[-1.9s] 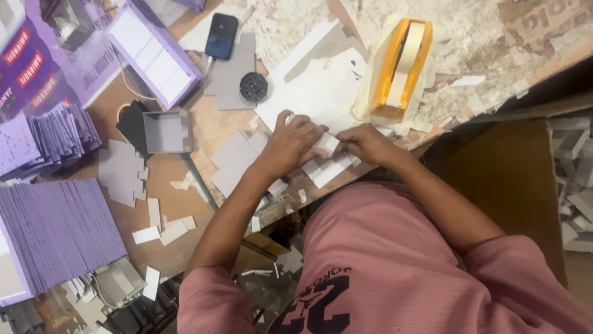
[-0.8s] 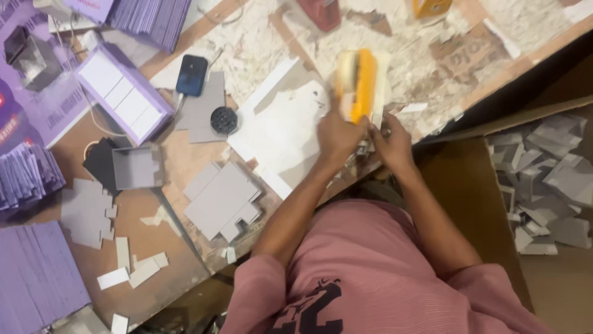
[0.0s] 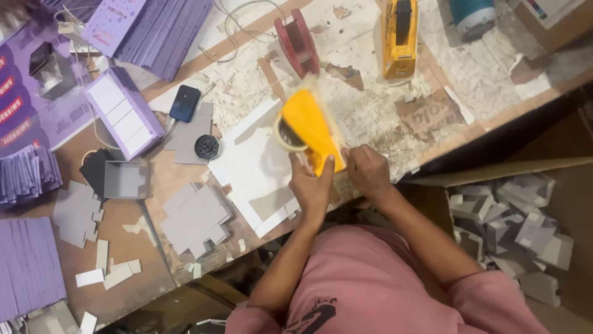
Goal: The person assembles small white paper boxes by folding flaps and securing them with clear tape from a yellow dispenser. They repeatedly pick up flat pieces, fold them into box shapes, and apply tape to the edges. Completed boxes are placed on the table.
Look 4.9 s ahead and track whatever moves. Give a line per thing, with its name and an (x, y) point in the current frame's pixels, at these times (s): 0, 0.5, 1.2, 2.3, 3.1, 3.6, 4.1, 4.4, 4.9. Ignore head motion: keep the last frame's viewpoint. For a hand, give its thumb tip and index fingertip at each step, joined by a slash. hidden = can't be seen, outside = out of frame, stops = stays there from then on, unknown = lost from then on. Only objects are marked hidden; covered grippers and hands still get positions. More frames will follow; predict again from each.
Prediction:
yellow tape dispenser with cream tape roll: (310, 128) (327, 127) (333, 121) (337, 117) (334, 159) (369, 163) (349, 156) (341, 167) (404, 202)
crumpled wad of masking tape: (338, 133) (358, 121) (382, 101) (368, 104) (379, 79) (375, 55) (339, 92) (313, 110) (309, 125)
left hand: (331, 158)/(302, 145) (361, 144)/(342, 148) (363, 136)/(351, 138) (355, 124)/(343, 123) (337, 177)/(330, 149) (362, 191)/(360, 159) (351, 174)/(334, 134) (343, 190)/(330, 143) (372, 226)/(367, 171)
right hand: (344, 149)/(352, 157) (365, 140)/(367, 141) (376, 130)/(373, 144) (363, 129)/(372, 131) (366, 145)/(355, 113) (372, 70)/(370, 65) (345, 80)/(337, 85) (320, 94)/(309, 108) (343, 140)/(347, 155)

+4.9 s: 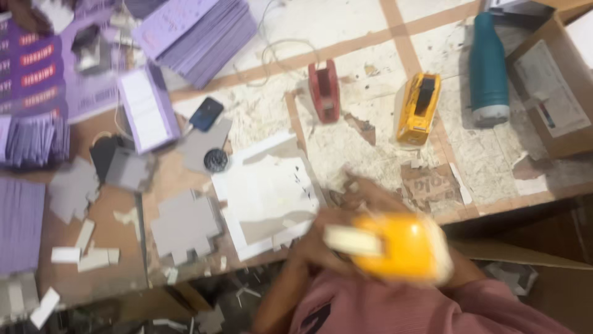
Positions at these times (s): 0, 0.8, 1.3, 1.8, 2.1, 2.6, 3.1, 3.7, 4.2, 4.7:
yellow tape dispenser with cream tape roll: (389, 246) (271, 156) (305, 194) (287, 190) (327, 136) (322, 162) stops
crumpled wad of masking tape: (329, 162) (339, 195) (385, 91) (410, 134) (402, 172) (335, 185) (261, 224) (208, 262) (175, 313) hidden
left hand: (355, 264)/(360, 209) (283, 164)/(263, 153) (308, 201)/(299, 175) (282, 186)/(277, 166) (334, 140)/(311, 126) (328, 169)/(338, 175) (196, 243)/(197, 231) (187, 272)/(206, 259) (161, 311)/(156, 302) outside
right hand: (340, 172)/(341, 187) (361, 175)/(357, 180) (377, 76)/(384, 74) (413, 113)/(416, 127) (406, 150)/(401, 154) (328, 190)/(319, 172) (282, 197)/(259, 198) (211, 232)/(209, 219) (160, 291)/(164, 296) (233, 270)/(243, 267)

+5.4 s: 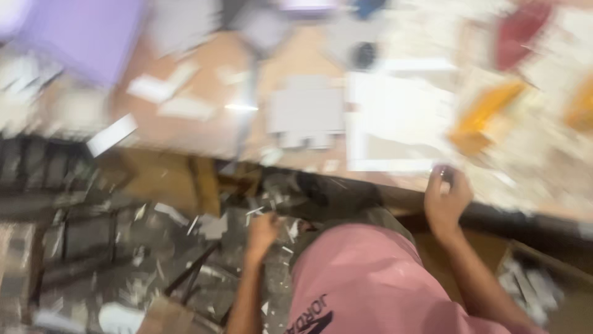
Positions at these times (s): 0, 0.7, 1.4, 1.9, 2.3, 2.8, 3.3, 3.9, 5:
yellow tape dispenser with cream tape roll: (485, 118) (492, 139) (484, 159) (486, 163) (498, 177) (481, 165) stops
strip of cream tape: hidden hidden (466, 204) (491, 281) (488, 220) (453, 188) (457, 172) (456, 166) hidden
left hand: (287, 218)/(281, 219) (450, 151)/(483, 116) (484, 138)/(524, 143) (488, 145)/(534, 142) (506, 169)/(548, 146) (450, 172)/(445, 169) (463, 150)/(464, 148) (454, 141)/(462, 145) (479, 144)/(526, 139)
right hand: (436, 170)/(441, 171) (480, 161)/(476, 165) (450, 232)/(440, 234) (484, 291)/(478, 292) (494, 238)/(484, 241) (464, 211)/(459, 221) (459, 193)/(452, 205) (454, 191)/(448, 210) (504, 206)/(495, 226)

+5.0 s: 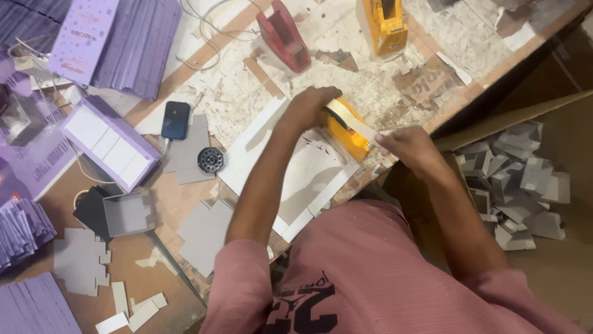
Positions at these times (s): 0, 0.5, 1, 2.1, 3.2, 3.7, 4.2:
strip of cream tape: (367, 133) (395, 157) (392, 168) (400, 184) (336, 147) (335, 149) (331, 143)
left hand: (323, 123)/(339, 93) (323, 124)/(339, 95) (350, 144)/(361, 99) (384, 185)/(390, 179) (313, 127)/(314, 124) (317, 127)/(308, 125) (352, 166)/(350, 158)
right hand: (381, 142)/(394, 157) (420, 169)/(427, 177) (408, 188)/(409, 198) (427, 193)/(432, 195) (351, 161)/(358, 174) (351, 158)/(367, 170) (355, 162)/(369, 167)

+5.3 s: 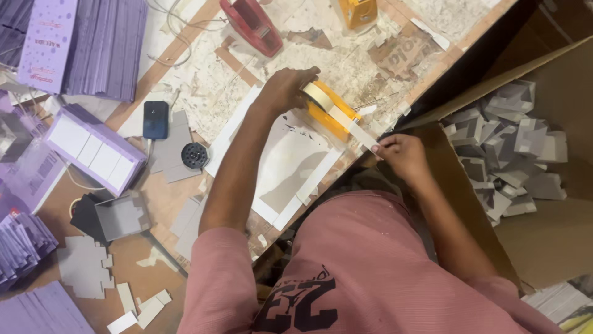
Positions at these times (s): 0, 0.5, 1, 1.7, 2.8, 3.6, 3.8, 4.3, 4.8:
yellow tape dispenser with cream tape roll: (328, 109) (328, 104) (328, 104) (328, 104) (328, 104) (330, 105) (330, 105) (330, 109) (354, 99)
strip of cream tape: (362, 136) (411, 161) (373, 151) (364, 146) hidden hidden hidden hidden hidden
strip of cream tape: hidden hidden hidden hidden hidden (365, 132) (366, 136) (430, 118) (420, 95)
left hand: (303, 106)/(317, 72) (352, 127)/(354, 104) (356, 158)/(358, 155) (353, 153)/(352, 154) (332, 138)/(322, 133) (309, 96)/(317, 72) (310, 89)/(316, 74) (314, 81)/(320, 65) (419, 93)/(407, 79)
right hand: (378, 147)/(382, 146) (417, 167)/(432, 149) (381, 151)/(384, 138) (371, 138)/(375, 132) (349, 106)/(352, 102) (380, 144)/(388, 139) (385, 150)/(399, 147) (440, 116)/(453, 111) (428, 90)/(442, 91)

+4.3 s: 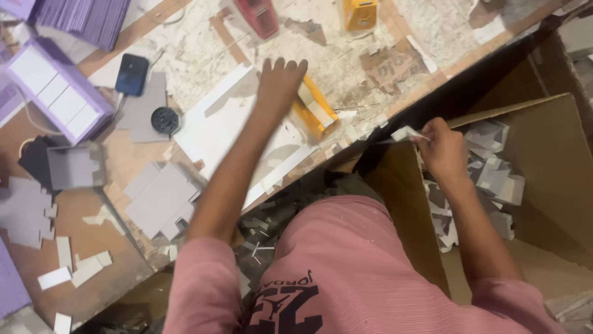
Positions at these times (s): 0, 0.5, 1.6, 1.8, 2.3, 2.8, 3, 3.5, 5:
yellow tape dispenser with cream tape roll: (311, 108) (336, 101) stops
strip of cream tape: (405, 135) (396, 111) (349, 115) (346, 117) (345, 114) (343, 109) (339, 112) (333, 109) hidden
left hand: (299, 77)/(308, 62) (395, 110)/(389, 93) (340, 83)/(339, 83) (347, 100)/(338, 94) (341, 106)/(341, 102) (334, 97)/(334, 95) (328, 96)/(325, 94) (319, 92)/(312, 89) (316, 94)/(313, 61)
right hand: (414, 135)/(427, 132) (404, 108)/(418, 111) (356, 121)/(365, 128) (349, 124)/(360, 131) (347, 119)/(357, 123) (344, 111)/(357, 116) (337, 120)/(349, 119) (346, 126)/(342, 126) (386, 151)/(400, 151)

